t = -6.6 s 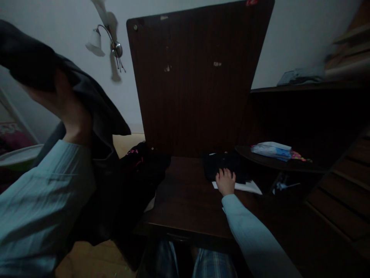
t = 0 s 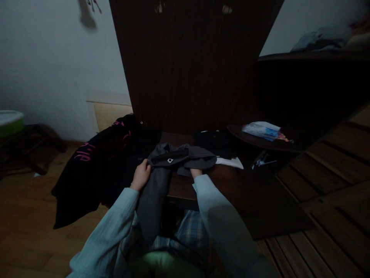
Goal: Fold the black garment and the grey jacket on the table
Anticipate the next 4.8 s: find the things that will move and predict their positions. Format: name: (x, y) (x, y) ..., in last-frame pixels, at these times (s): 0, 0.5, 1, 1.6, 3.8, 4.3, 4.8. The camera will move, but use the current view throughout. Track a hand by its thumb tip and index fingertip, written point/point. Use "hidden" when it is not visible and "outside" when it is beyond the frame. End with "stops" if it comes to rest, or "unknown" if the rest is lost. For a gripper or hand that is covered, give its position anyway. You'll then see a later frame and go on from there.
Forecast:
dark grey T-shirt: (164, 169) (164, 169) (164, 171) (164, 173) hidden hidden (198, 176)
left hand: (149, 166)/(151, 166) (148, 166)/(150, 166) (148, 166)/(150, 166) (145, 167)/(141, 161) unknown
right hand: (186, 154)/(187, 152) (210, 152)/(214, 148) (206, 156)/(213, 144) (206, 154)/(206, 151) unknown

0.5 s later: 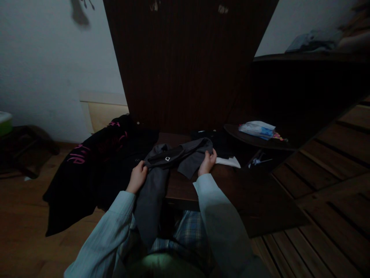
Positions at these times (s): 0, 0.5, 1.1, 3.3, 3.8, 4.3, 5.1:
dark grey T-shirt: (162, 170) (162, 171) (163, 173) hidden hidden (197, 177) (178, 175)
left hand: (145, 167)/(148, 167) (146, 167)/(148, 166) (143, 168)/(138, 162) unknown
right hand: (208, 152)/(211, 148) (204, 156)/(211, 144) (204, 154)/(204, 151) unknown

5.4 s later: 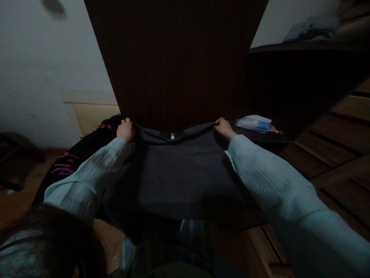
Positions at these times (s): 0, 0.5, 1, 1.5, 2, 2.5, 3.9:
left hand: (135, 129)/(130, 124) (138, 182)/(137, 178) (118, 179)/(115, 173) (106, 181)/(115, 172) (158, 165)/(159, 161) (167, 157)/(166, 157) (106, 159)/(105, 154)
right hand: (215, 127)/(215, 123) (227, 171)/(228, 164) (231, 174)/(233, 170) (250, 175)/(241, 168) (199, 158)/(196, 158) (181, 134)/(183, 125) unknown

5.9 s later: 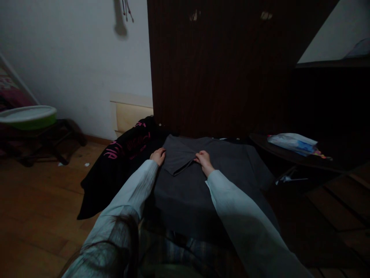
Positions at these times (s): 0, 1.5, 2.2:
left hand: (164, 154)/(167, 151) (174, 161)/(172, 151) (175, 146)/(170, 144)
right hand: (195, 153)/(196, 153) (180, 164)/(179, 154) (181, 164)/(180, 157)

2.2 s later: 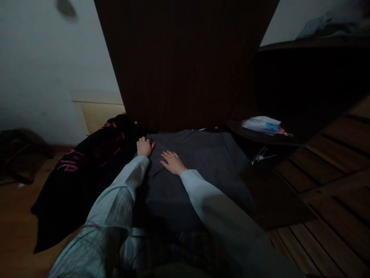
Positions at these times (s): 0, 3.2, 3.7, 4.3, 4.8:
dark grey T-shirt: (183, 184) hidden (190, 182) (189, 182) (185, 182)
left hand: (154, 143)/(149, 142) (147, 157)/(148, 151) stops

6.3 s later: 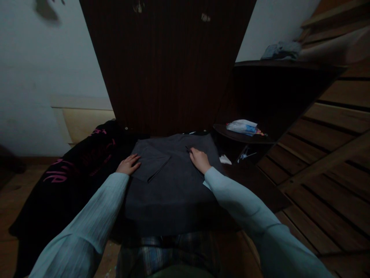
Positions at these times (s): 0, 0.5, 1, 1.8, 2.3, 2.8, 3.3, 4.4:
right hand: (190, 154)/(189, 154) (189, 163)/(186, 159) (199, 174)/(196, 172) (194, 145)/(200, 140) (178, 161)/(180, 159) (181, 159)/(180, 156) (189, 148)/(185, 146) (206, 136)/(202, 136)

